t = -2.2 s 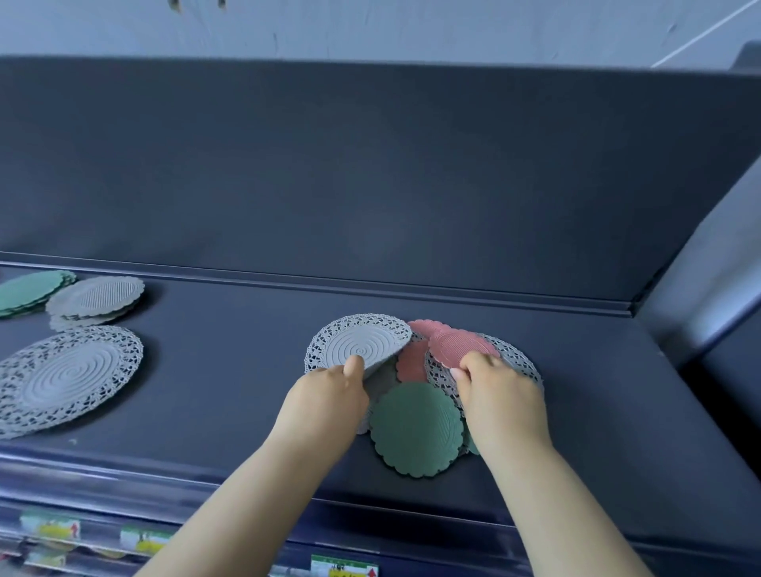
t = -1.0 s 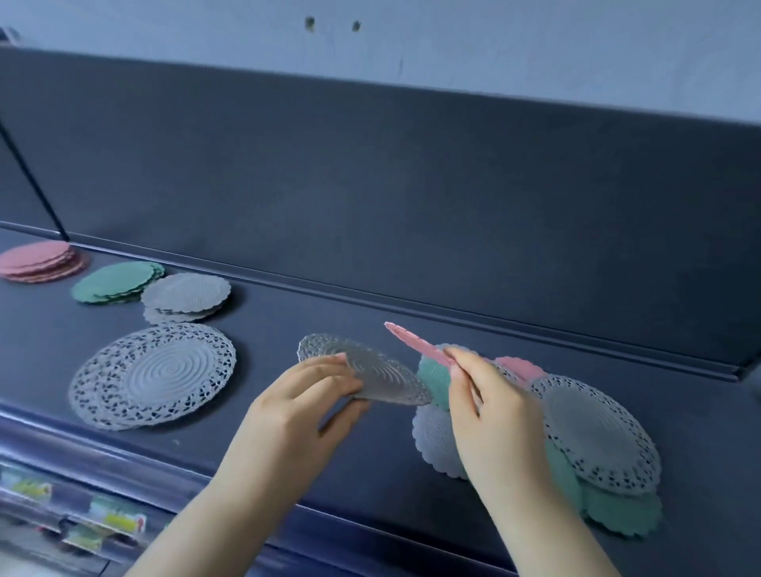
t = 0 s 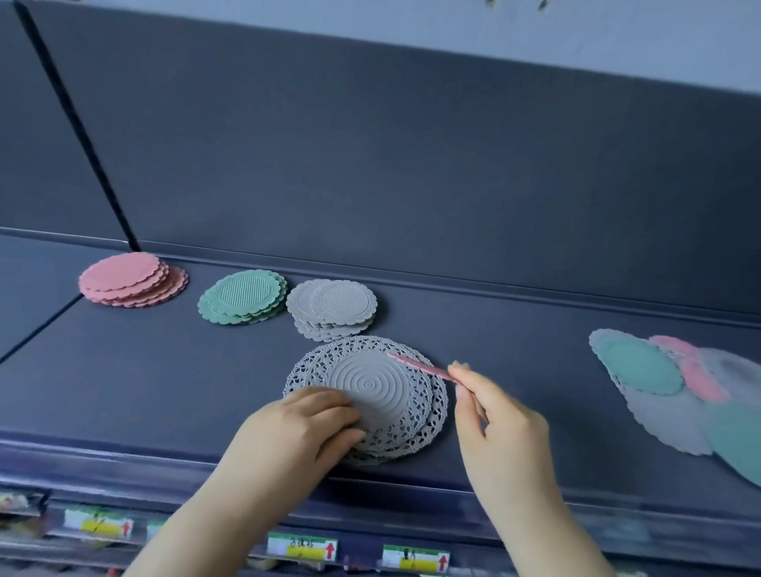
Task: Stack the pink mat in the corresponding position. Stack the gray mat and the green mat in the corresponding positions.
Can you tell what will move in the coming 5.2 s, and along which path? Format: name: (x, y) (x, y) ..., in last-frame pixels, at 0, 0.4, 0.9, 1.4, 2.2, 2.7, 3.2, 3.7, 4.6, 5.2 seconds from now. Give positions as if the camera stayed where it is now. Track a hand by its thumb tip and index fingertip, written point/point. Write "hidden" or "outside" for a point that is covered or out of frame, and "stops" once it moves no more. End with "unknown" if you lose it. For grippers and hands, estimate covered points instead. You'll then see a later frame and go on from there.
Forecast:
pink scalloped mat: (422, 366) (405, 340) (338, 302) (137, 269) stops
left hand: (363, 424)/(361, 424) (359, 373)/(353, 377) (266, 347)/(273, 340) (57, 308)/(85, 305) (58, 313)/(88, 316) (167, 349)/(189, 340) (352, 428)/(358, 412) (372, 382)/(380, 370) (747, 470)/(719, 456) (739, 431)/(720, 400)
right hand: (459, 393)/(449, 368) (445, 360)/(435, 337) (359, 313)/(351, 296) (133, 262)/(129, 252) (96, 290)/(111, 264) (182, 325)/(190, 287) (410, 434)/(413, 385) (440, 397)/(440, 359) outside/(760, 403) outside/(756, 402)

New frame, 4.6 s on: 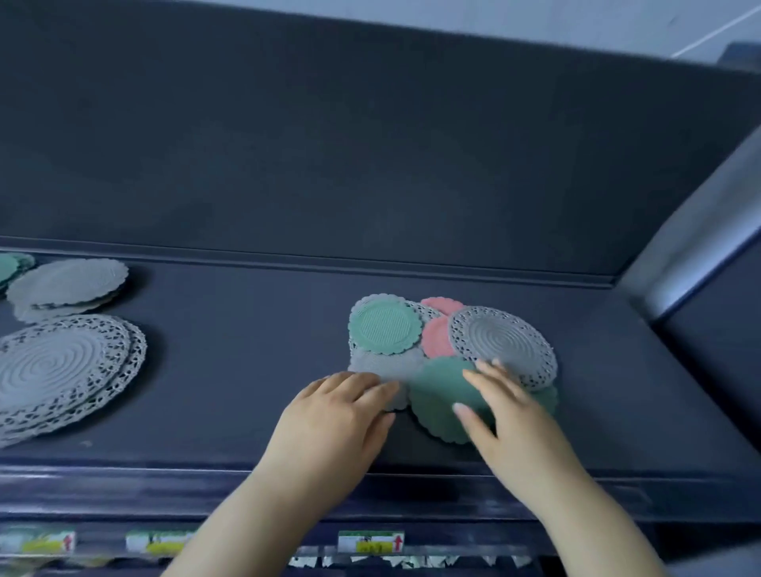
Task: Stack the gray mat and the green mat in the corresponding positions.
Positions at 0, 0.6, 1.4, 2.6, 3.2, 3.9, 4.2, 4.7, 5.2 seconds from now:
small gray scalloped mat: (383, 370) (383, 370) (385, 374) (189, 350) outside (81, 280) stops
green scalloped mat: (449, 399) (449, 399) (455, 374) (293, 331) (119, 328) (126, 253) (60, 241) outside outside
left hand: (386, 421)/(394, 410) (421, 383)/(429, 354) (367, 455)/(400, 417) (134, 370)/(168, 354) outside (31, 295)/(70, 282) outside outside outside
right hand: (453, 399)/(459, 354) (450, 438)/(458, 353) (478, 380)/(475, 396) (307, 340)/(282, 325) (105, 338)/(83, 319) (111, 248)/(101, 233) (29, 225)/(18, 212) outside outside

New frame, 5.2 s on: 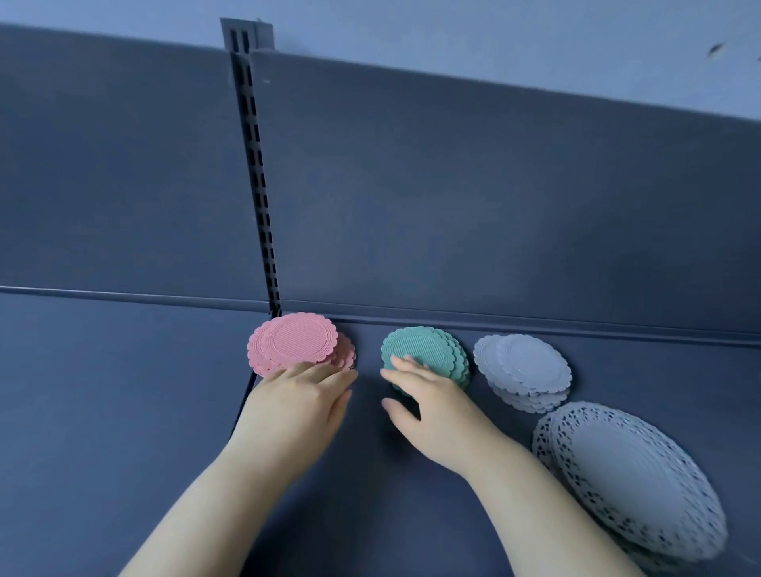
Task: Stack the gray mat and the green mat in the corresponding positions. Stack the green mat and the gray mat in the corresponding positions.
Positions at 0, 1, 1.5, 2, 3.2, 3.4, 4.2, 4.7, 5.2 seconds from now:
small green scalloped mat: outside outside outside outside outside outside outside (700, 450) (534, 464)
gray lace-edged mat: outside outside outside outside outside outside outside (747, 410) (614, 462)
left hand: (341, 389)/(346, 387) outside outside outside/(755, 477) outside outside outside (715, 484)/(705, 467) (521, 509)/(538, 496)
right hand: (384, 392)/(376, 357) outside outside outside outside outside outside outside (645, 543)/(600, 503)

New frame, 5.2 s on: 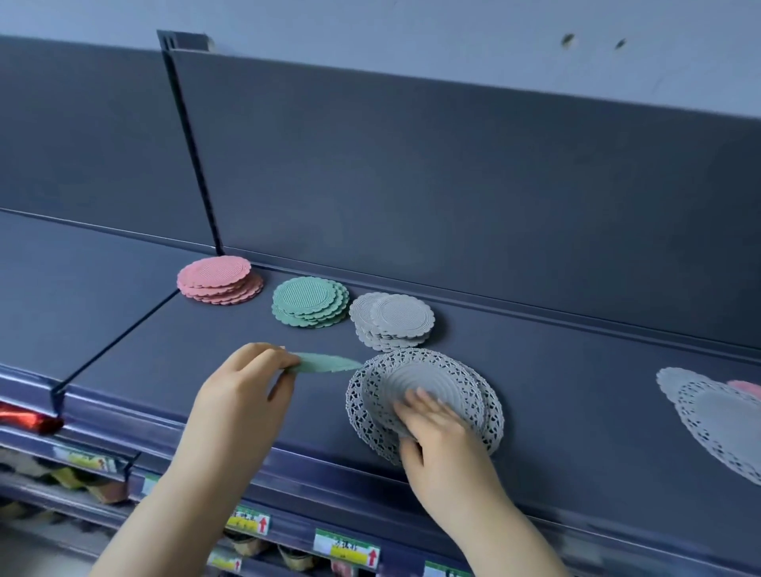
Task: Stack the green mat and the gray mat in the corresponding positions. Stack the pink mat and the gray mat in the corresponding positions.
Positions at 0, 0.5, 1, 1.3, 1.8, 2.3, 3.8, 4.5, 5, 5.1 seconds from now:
small green scalloped mat: (321, 363) (375, 357) (389, 351) (318, 314) (303, 274) (306, 293) stops
left hand: (282, 380)/(291, 369) (347, 367)/(351, 359) (360, 357)/(364, 347) (297, 323)/(299, 317) (278, 281)/(282, 275) (252, 301)/(257, 308) (582, 439)/(566, 411) (724, 457)/(694, 438) outside outside
right hand: (404, 448)/(391, 418) (417, 413)/(409, 381) (417, 374)/(408, 346) (358, 336)/(359, 308) (306, 309)/(319, 288) (280, 316)/(295, 293) (695, 485)/(659, 426) outside outside outside

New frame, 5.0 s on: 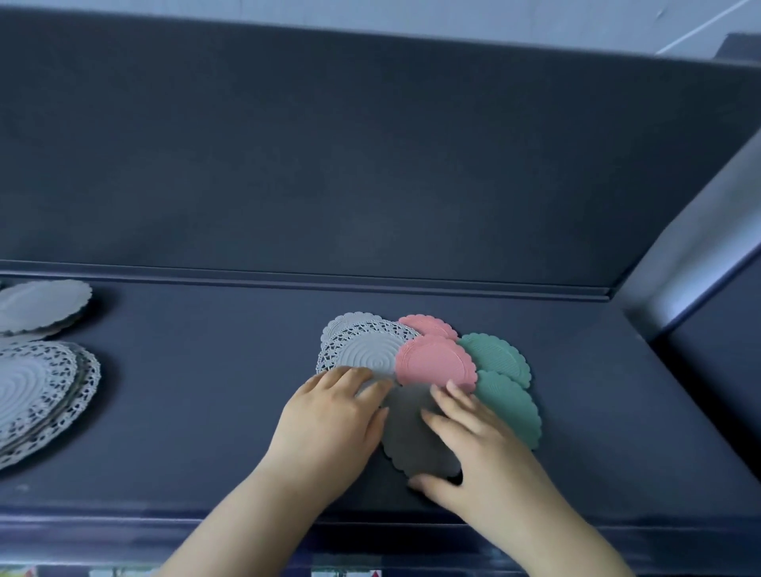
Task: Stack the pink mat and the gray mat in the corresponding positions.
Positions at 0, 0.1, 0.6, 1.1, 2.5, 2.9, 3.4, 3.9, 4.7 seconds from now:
pink scalloped mat: (435, 365) (435, 365) (435, 365) (438, 359) (147, 368) outside outside outside outside
gray scalloped mat: (419, 431) (419, 431) (468, 375) (506, 350) (228, 350) (5, 387) outside (4, 296) (32, 305)
left hand: (379, 409)/(385, 397) (372, 403)/(375, 395) (388, 390)/(389, 398) (394, 408)/(410, 393) (118, 391)/(129, 378) outside outside outside outside
right hand: (404, 472)/(411, 411) (414, 472)/(415, 432) (509, 393)/(504, 399) (533, 384)/(531, 379) (240, 365)/(225, 343) outside outside outside outside

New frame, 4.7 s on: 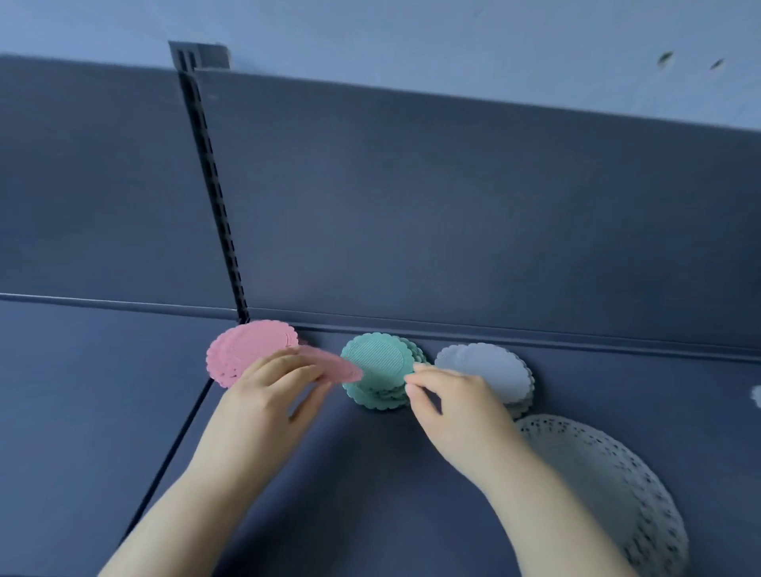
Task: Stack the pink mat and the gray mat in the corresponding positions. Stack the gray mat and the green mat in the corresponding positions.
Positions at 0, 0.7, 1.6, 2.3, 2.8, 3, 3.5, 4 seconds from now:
pink scalloped mat: (325, 364) (243, 348) stops
left hand: (322, 376)/(327, 370) (241, 394)/(252, 373) (578, 498)/(555, 468) outside/(716, 519) outside/(745, 487) outside outside outside
right hand: (413, 381)/(412, 386) (313, 386)/(305, 375) (626, 520)/(607, 476) outside outside outside outside outside

